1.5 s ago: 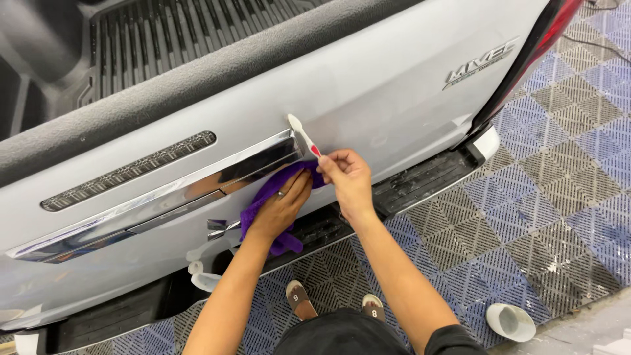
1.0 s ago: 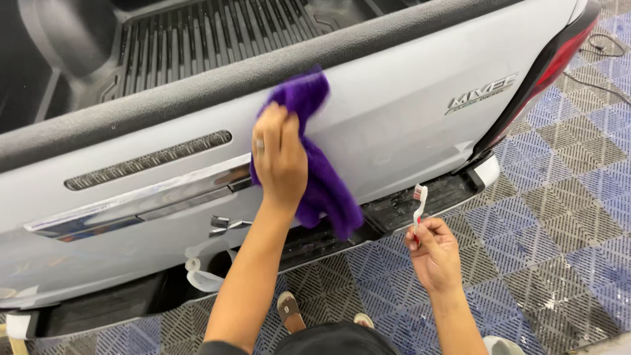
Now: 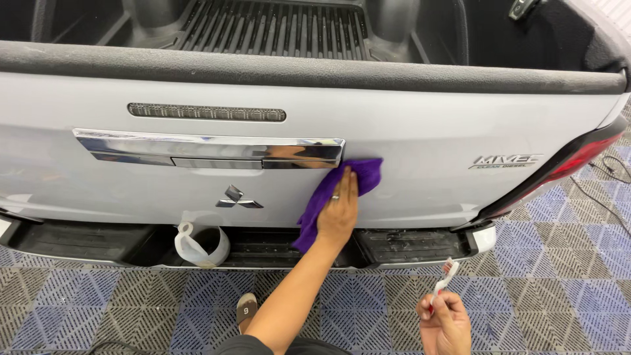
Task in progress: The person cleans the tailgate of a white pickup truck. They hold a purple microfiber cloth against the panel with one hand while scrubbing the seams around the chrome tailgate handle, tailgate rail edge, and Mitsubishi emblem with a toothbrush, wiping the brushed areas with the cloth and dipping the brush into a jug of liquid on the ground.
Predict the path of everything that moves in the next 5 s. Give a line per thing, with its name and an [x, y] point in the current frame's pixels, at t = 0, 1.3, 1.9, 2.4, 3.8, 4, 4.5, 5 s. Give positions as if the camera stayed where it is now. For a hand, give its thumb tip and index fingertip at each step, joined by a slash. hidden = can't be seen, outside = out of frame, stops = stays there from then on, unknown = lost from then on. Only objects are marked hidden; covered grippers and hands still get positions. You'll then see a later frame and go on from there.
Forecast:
purple microfiber cloth: [330, 197] [207, 310] [134, 296] [156, 273] [44, 196] [83, 194] [93, 206] [97, 203]
white and red toothbrush: [440, 287] [240, 253] [201, 250] hidden [169, 206] [116, 180] [108, 182] [111, 186]
left hand: [347, 196]/[348, 173] [184, 297]/[190, 290] [128, 284]/[137, 280] [145, 265]/[156, 261] [35, 199]/[56, 188] [110, 206]/[113, 192] [120, 216]/[135, 201] [117, 214]/[137, 201]
right hand: [440, 301]/[440, 300] [256, 258]/[256, 250] [215, 245]/[217, 241] [198, 236]/[200, 232] [163, 224]/[166, 218] [108, 203]/[115, 195] [98, 196]/[110, 191] [107, 198]/[117, 203]

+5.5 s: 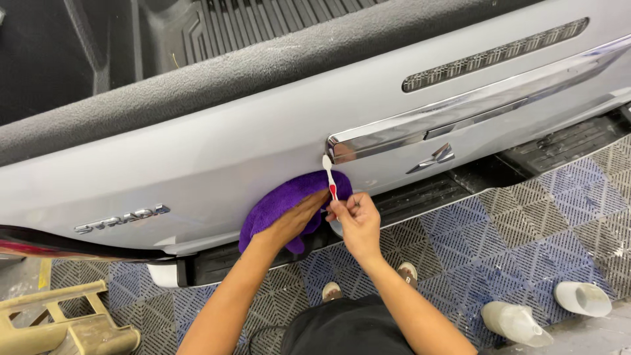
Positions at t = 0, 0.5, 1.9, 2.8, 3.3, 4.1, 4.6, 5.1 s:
purple microfiber cloth: [286, 205] [282, 201] [301, 202] [294, 201] [293, 204] [296, 203] stops
left hand: [303, 210]/[321, 190] [304, 210]/[306, 197] [319, 200]/[323, 184] [306, 203]/[312, 187] [299, 205]/[310, 187] [301, 202]/[309, 188] [301, 199]/[309, 184] [307, 206]/[316, 197]
right hand: [337, 198]/[347, 201] [334, 193]/[344, 196] [336, 198]/[347, 200] [326, 194]/[327, 194] [326, 191]/[326, 190] [323, 191]/[323, 191] [325, 195]/[324, 195] [335, 198]/[337, 197]

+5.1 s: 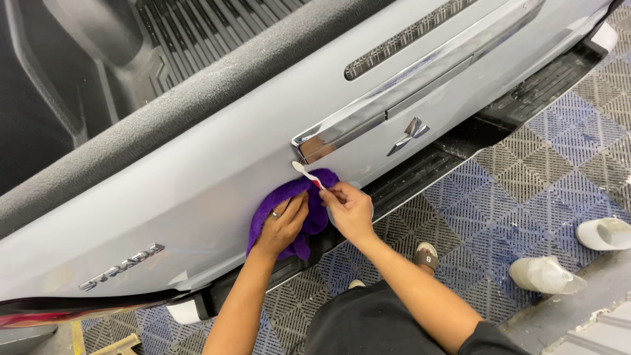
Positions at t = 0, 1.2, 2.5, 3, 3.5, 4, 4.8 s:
white and red toothbrush: [314, 179] [311, 179] [309, 185] [316, 183] [316, 174] [327, 163] [307, 174]
right hand: [325, 194]/[327, 193] [321, 194]/[320, 191] [314, 193]/[314, 189] [322, 192]/[323, 189] [333, 189]/[334, 185] [358, 164]/[362, 157] [324, 193]/[321, 191]

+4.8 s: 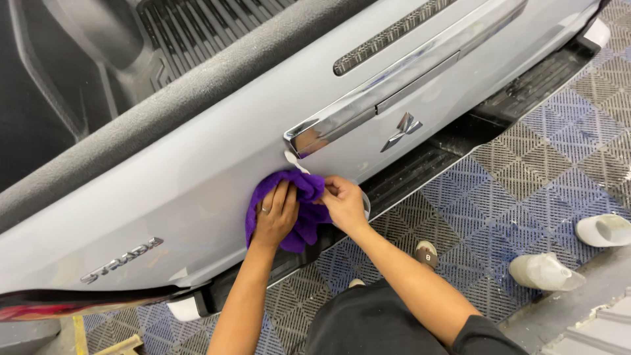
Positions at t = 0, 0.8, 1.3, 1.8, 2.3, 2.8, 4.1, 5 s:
purple microfiber cloth: [291, 207] [293, 204] [287, 198] [287, 201] [285, 202] [286, 205] [312, 192] [285, 204]
white and red toothbrush: [303, 170] [296, 161] [291, 153] [296, 164] [300, 162] [303, 163] [389, 207] [313, 166]
left hand: [294, 197]/[294, 183] [290, 197]/[292, 184] [281, 193]/[283, 180] [282, 191]/[282, 185] [284, 192]/[283, 187] [283, 191]/[283, 186] [326, 176]/[314, 166] [301, 194]/[284, 186]
right hand: [319, 188]/[317, 186] [313, 190]/[311, 187] [304, 186]/[303, 182] [317, 189]/[316, 187] [318, 186]/[317, 181] [319, 188]/[318, 185] [390, 213]/[389, 205] [329, 182]/[328, 177]

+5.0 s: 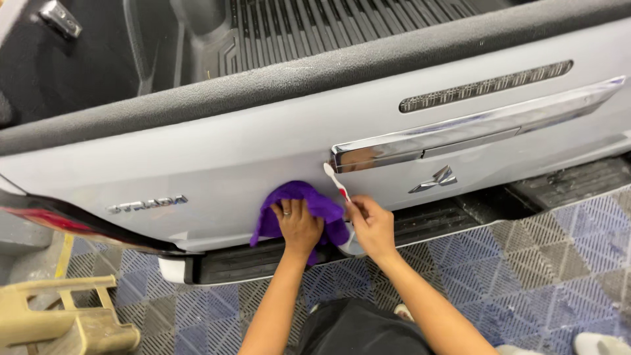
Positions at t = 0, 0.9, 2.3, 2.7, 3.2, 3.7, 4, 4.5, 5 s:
purple microfiber cloth: [300, 212] [289, 213] [287, 210] [290, 212] [290, 214] [289, 213] [287, 212] [290, 210] [311, 180]
white and red toothbrush: [340, 187] [320, 185] [317, 180] [325, 194] [341, 193] [323, 185] [317, 178] [325, 195] [417, 244]
left hand: [318, 208]/[305, 195] [302, 210]/[297, 195] [293, 206]/[289, 189] [294, 206]/[290, 190] [293, 205]/[290, 189] [292, 206]/[288, 190] [288, 208]/[287, 191] [296, 208]/[290, 189] [327, 168]/[318, 145]
right hand: [349, 207]/[350, 202] [325, 211]/[328, 206] [321, 207]/[322, 209] [328, 209]/[329, 209] [355, 208]/[360, 206] [328, 206]/[328, 205] [317, 207]/[319, 204] [332, 220]/[331, 218] [417, 262]/[414, 257]

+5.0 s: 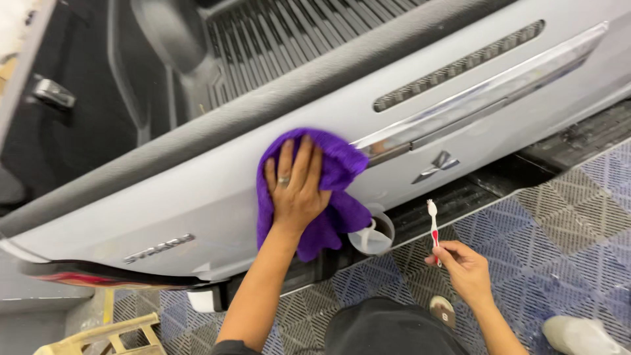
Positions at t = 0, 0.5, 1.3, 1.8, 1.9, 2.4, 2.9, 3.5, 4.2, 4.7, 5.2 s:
purple microfiber cloth: [311, 192] [363, 198] [291, 229] [296, 233] [296, 234] [300, 233] [299, 234] [305, 223] [312, 205] [413, 149] [360, 181]
white and red toothbrush: [435, 233] [498, 231] [338, 198] [327, 194] [326, 192] [324, 190] [365, 191] [339, 191] [518, 210] [559, 225] [581, 223]
left hand: [324, 177]/[310, 156] [386, 173]/[367, 168] [310, 220]/[291, 207] [309, 223]/[291, 206] [309, 223]/[292, 206] [310, 225]/[295, 211] [308, 222]/[292, 208] [317, 208]/[295, 192] [317, 196]/[309, 180] [455, 105]/[452, 90] [367, 143]/[344, 139]
right hand: [438, 250]/[434, 246] [496, 251]/[490, 248] [346, 220]/[346, 216] [330, 212]/[331, 210] [331, 211]/[330, 211] [330, 211]/[330, 211] [373, 202]/[376, 199] [356, 205]/[359, 199] [532, 227]/[536, 222] [565, 242]/[568, 237] [590, 242]/[587, 237]

